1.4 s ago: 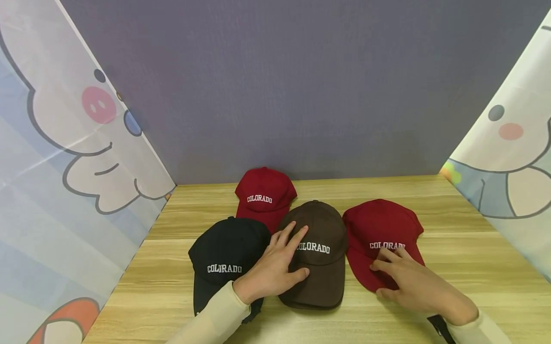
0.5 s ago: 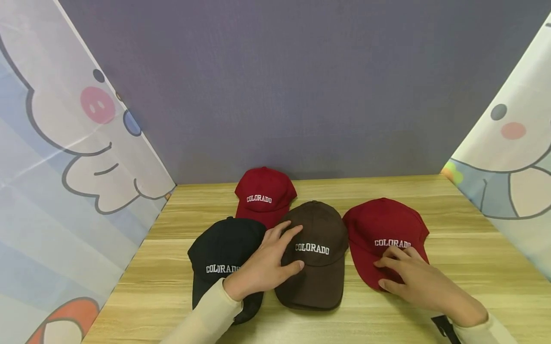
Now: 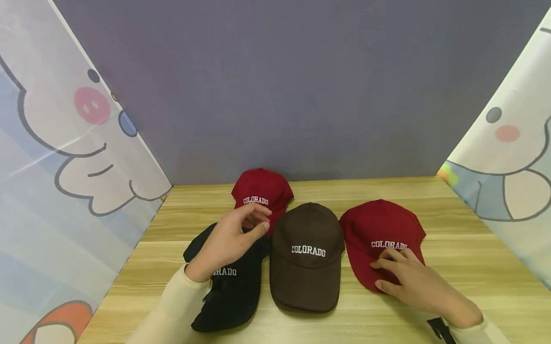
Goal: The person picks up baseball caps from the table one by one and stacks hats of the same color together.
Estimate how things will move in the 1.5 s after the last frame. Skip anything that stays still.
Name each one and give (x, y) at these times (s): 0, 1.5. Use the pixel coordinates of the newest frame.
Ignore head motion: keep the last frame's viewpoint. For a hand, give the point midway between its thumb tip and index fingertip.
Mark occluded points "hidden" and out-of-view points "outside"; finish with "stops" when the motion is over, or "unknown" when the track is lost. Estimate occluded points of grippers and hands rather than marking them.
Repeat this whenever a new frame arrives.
left hand: (268, 224) (241, 182)

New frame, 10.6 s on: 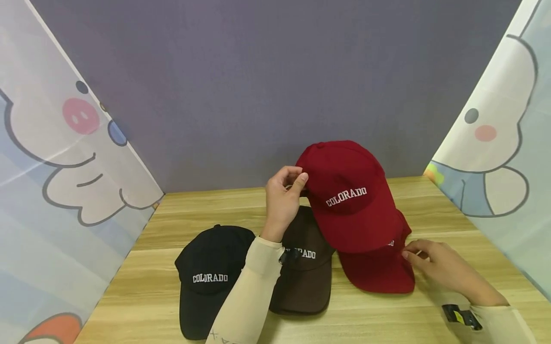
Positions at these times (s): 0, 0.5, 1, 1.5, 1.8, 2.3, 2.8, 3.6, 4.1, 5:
red Colorado baseball cap: (347, 194) (361, 201) (372, 215) (378, 228) (379, 232) stops
left hand: (308, 174) (324, 181) (339, 191) (349, 204) (354, 209) (354, 212) (357, 210) (366, 215) (367, 219) (376, 234)
right hand: (409, 260) (426, 241) (427, 238) (426, 231) (423, 227) (415, 231) (411, 234) (412, 237) (411, 238) (403, 235)

